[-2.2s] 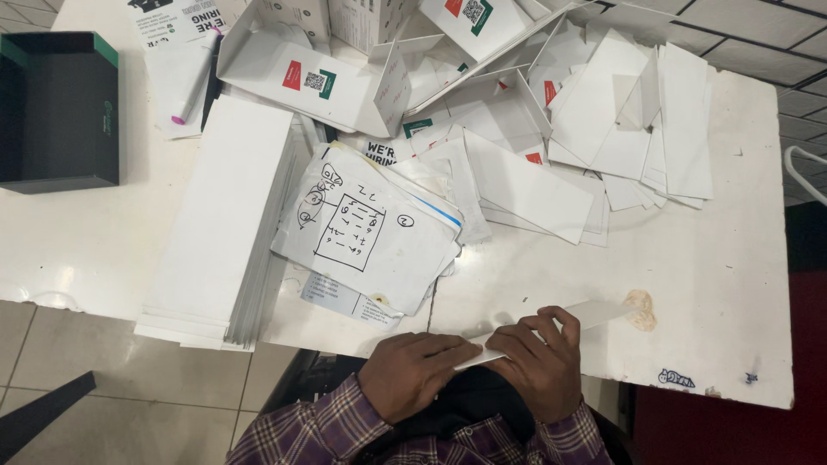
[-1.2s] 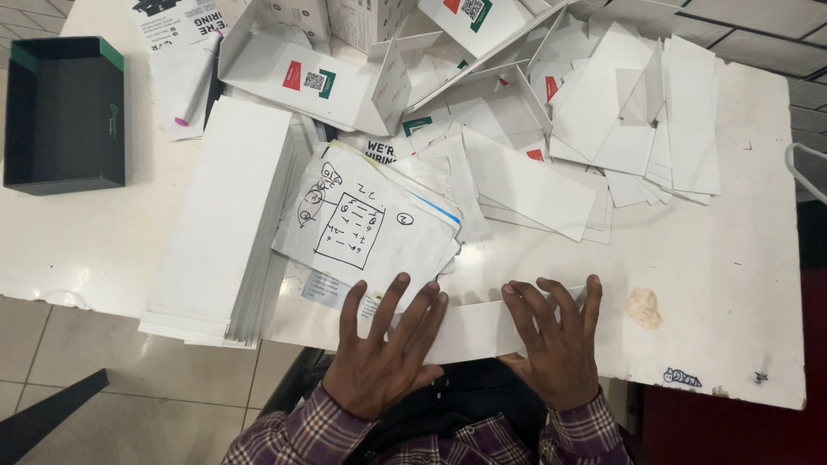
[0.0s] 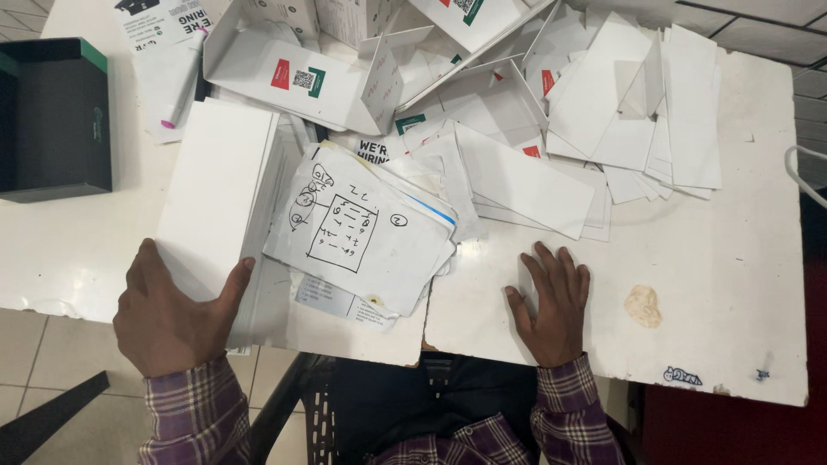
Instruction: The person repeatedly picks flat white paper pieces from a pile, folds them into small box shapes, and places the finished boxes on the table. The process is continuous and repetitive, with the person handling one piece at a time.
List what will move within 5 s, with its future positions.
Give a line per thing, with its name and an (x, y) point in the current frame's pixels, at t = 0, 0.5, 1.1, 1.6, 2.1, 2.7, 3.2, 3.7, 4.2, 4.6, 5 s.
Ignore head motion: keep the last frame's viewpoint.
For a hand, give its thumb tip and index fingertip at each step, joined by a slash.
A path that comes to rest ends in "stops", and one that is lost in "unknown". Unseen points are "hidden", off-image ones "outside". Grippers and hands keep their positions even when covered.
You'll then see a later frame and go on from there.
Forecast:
white paper strip: (523, 181) (524, 183) (519, 189) (523, 202) (542, 214) (533, 239) (389, 327) (312, 290) (192, 198) (203, 212) (217, 205)
left hand: (249, 270)/(146, 251) (252, 269)/(152, 243) (251, 269)/(147, 243) (253, 269)/(150, 242) (251, 267)/(145, 237) (439, 354)/(382, 271) (463, 354)/(360, 266) (374, 353)/(279, 239) (256, 233)/(128, 182) (260, 218)/(150, 183) (268, 236)/(178, 196)
right hand: (509, 288)/(526, 257) (510, 238)/(561, 174) (514, 244)/(561, 196) (520, 251)/(572, 212) (533, 263)/(585, 226) (508, 329)/(569, 262) (430, 370)/(433, 345) (514, 276)/(528, 255) (515, 260)/(553, 225) stops

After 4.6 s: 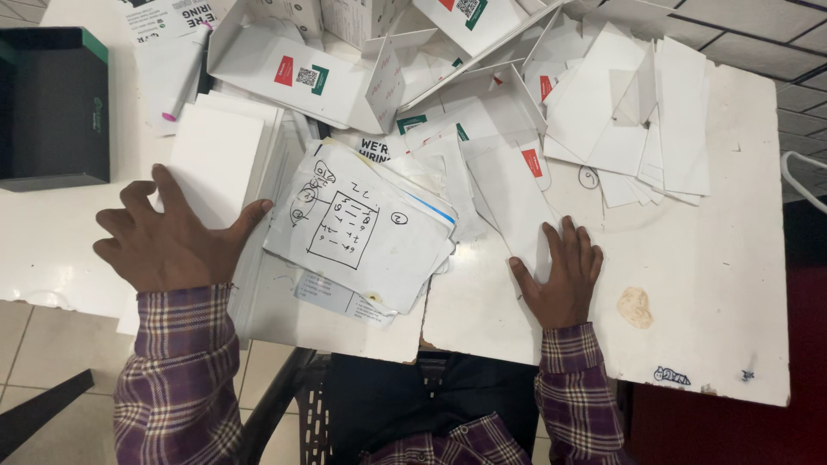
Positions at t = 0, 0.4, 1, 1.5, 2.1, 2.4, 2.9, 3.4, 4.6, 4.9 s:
white paper strip: (530, 217) (530, 217) (528, 214) (534, 217) (557, 218) (487, 256) (410, 320) (393, 296) (220, 199) (222, 199)
left hand: (261, 214)/(150, 176) (268, 232)/(178, 190) (261, 236)/(184, 193) (263, 239)/(187, 193) (320, 257)/(307, 245) (427, 354)/(399, 301) (425, 374)/(441, 288) (377, 320)/(335, 258) (258, 259)/(160, 237) (263, 263)/(172, 231)
right hand: (510, 260)/(548, 226) (512, 261)/(549, 227) (514, 261)/(558, 233) (518, 261)/(558, 243) (534, 267)/(579, 251) (491, 314)/(539, 283) (449, 365)/(474, 322) (506, 292)/(563, 263) (514, 268)/(548, 237) (514, 268)/(548, 237)

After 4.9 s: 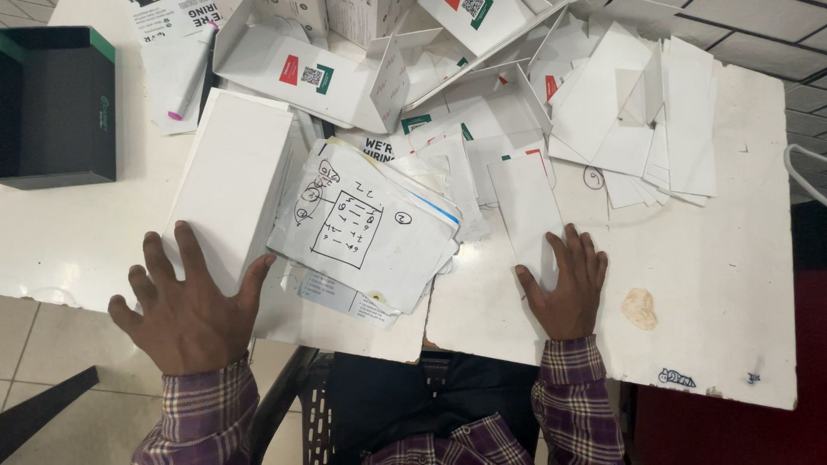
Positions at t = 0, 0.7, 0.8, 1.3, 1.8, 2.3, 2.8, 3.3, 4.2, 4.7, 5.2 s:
white paper strip: (532, 230) (535, 231) (537, 231) (567, 265) (497, 317) (414, 363) (351, 331) (372, 281) (268, 217) (230, 209) (239, 194)
left hand: (265, 264)/(174, 231) (263, 260)/(182, 223) (264, 259)/(180, 223) (279, 261)/(191, 222) (441, 388)/(396, 265) (424, 420)/(361, 249) (348, 353)/(278, 236) (399, 322)/(287, 260) (329, 295)/(230, 204) (261, 249)/(212, 180) (282, 210)/(225, 139)
right hand: (517, 268)/(550, 237) (522, 267)/(550, 249) (520, 266)/(552, 247) (582, 269)/(598, 262) (528, 313)/(539, 304) (443, 354)/(440, 334) (434, 401)/(425, 331) (452, 341)/(460, 309) (473, 298)/(481, 267) (501, 275)/(511, 250) (501, 276)/(508, 254)

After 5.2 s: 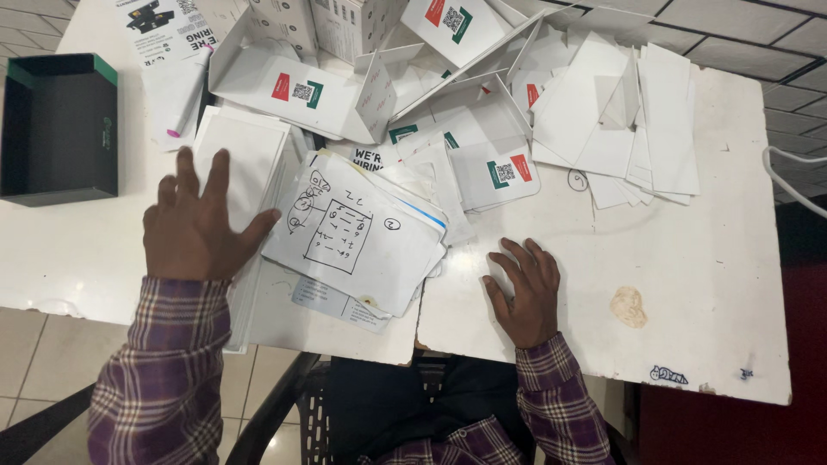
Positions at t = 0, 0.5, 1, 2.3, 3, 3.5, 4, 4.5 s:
white paper strip: (230, 207) (192, 247) stops
bunch of white paper strips: (580, 103) (580, 103) (580, 103) (579, 98) (609, 126) (595, 127) (543, 166) (547, 173)
left hand: (272, 220)/(216, 156) (285, 167)/(255, 109) (290, 148)/(245, 127) (278, 145)/(247, 131) (270, 146)/(238, 132) (276, 140)/(245, 124) (277, 141)/(245, 120) (381, 178)/(366, 140)
right hand: (487, 280)/(494, 258) (489, 278)/(496, 256) (488, 278)/(495, 256) (549, 164)/(564, 135) (615, 158)/(613, 144) (600, 160)/(600, 155) (526, 212)/(534, 210) (530, 219)/(534, 216)

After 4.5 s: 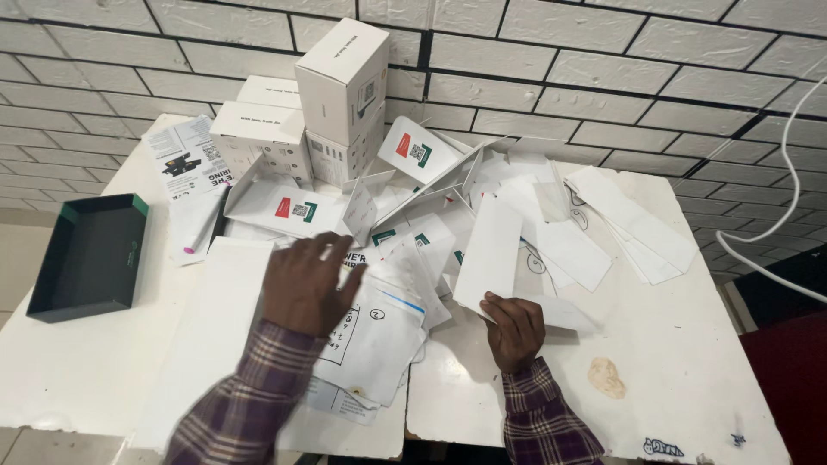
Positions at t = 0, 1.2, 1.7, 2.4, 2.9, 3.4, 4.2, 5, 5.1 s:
bunch of white paper strips: (494, 265) (476, 259) (461, 247) (461, 262) (440, 245) (426, 238) (426, 224) (443, 230) (444, 231)
left hand: (360, 268)/(349, 239) (452, 286)/(458, 276) (445, 278)/(430, 269) (444, 289)/(427, 267) (404, 255)/(395, 238) (386, 237)/(363, 235) (378, 230)/(364, 222) (406, 242)/(379, 219) (409, 240)/(352, 206)
right hand: (484, 303)/(487, 299) (473, 314)/(481, 305) (559, 295)/(568, 265) (538, 259)/(520, 244) (528, 258)/(507, 247) (487, 263)/(498, 241) (491, 259)/(497, 246) (507, 258)/(505, 251) (507, 257)/(506, 251)

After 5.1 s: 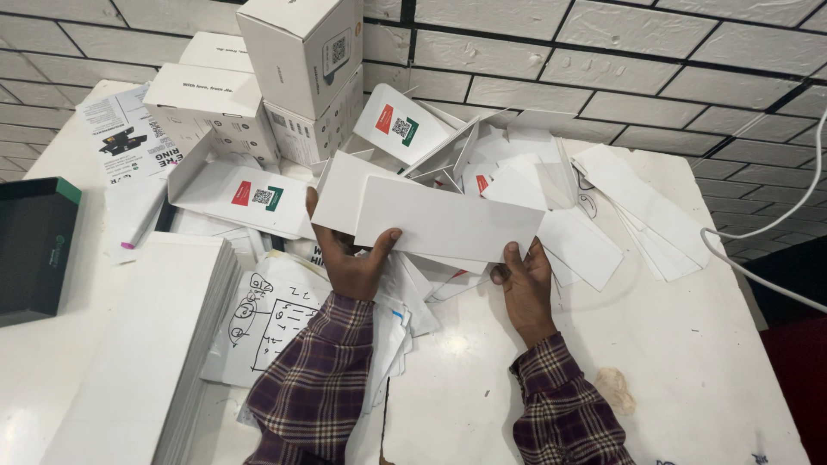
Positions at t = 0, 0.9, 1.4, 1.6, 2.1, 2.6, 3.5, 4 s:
bunch of white paper strips: (433, 220) (450, 239) (418, 234) (415, 238) (419, 249) (420, 252) (368, 261) (294, 267)
left hand: (396, 231)/(325, 196) (403, 250)/(370, 239) (351, 221)/(340, 208) (354, 231)/(317, 181) (350, 228)/(343, 185) (373, 234)/(342, 185) (387, 290)/(400, 231) (299, 255)/(313, 219)
right hand: (512, 242)/(510, 233) (503, 245)/(512, 229) (486, 251)/(500, 217) (484, 251)/(495, 220) (510, 245)/(502, 219) (492, 255)/(487, 230) (450, 286)/(441, 277) (449, 274)/(433, 270)

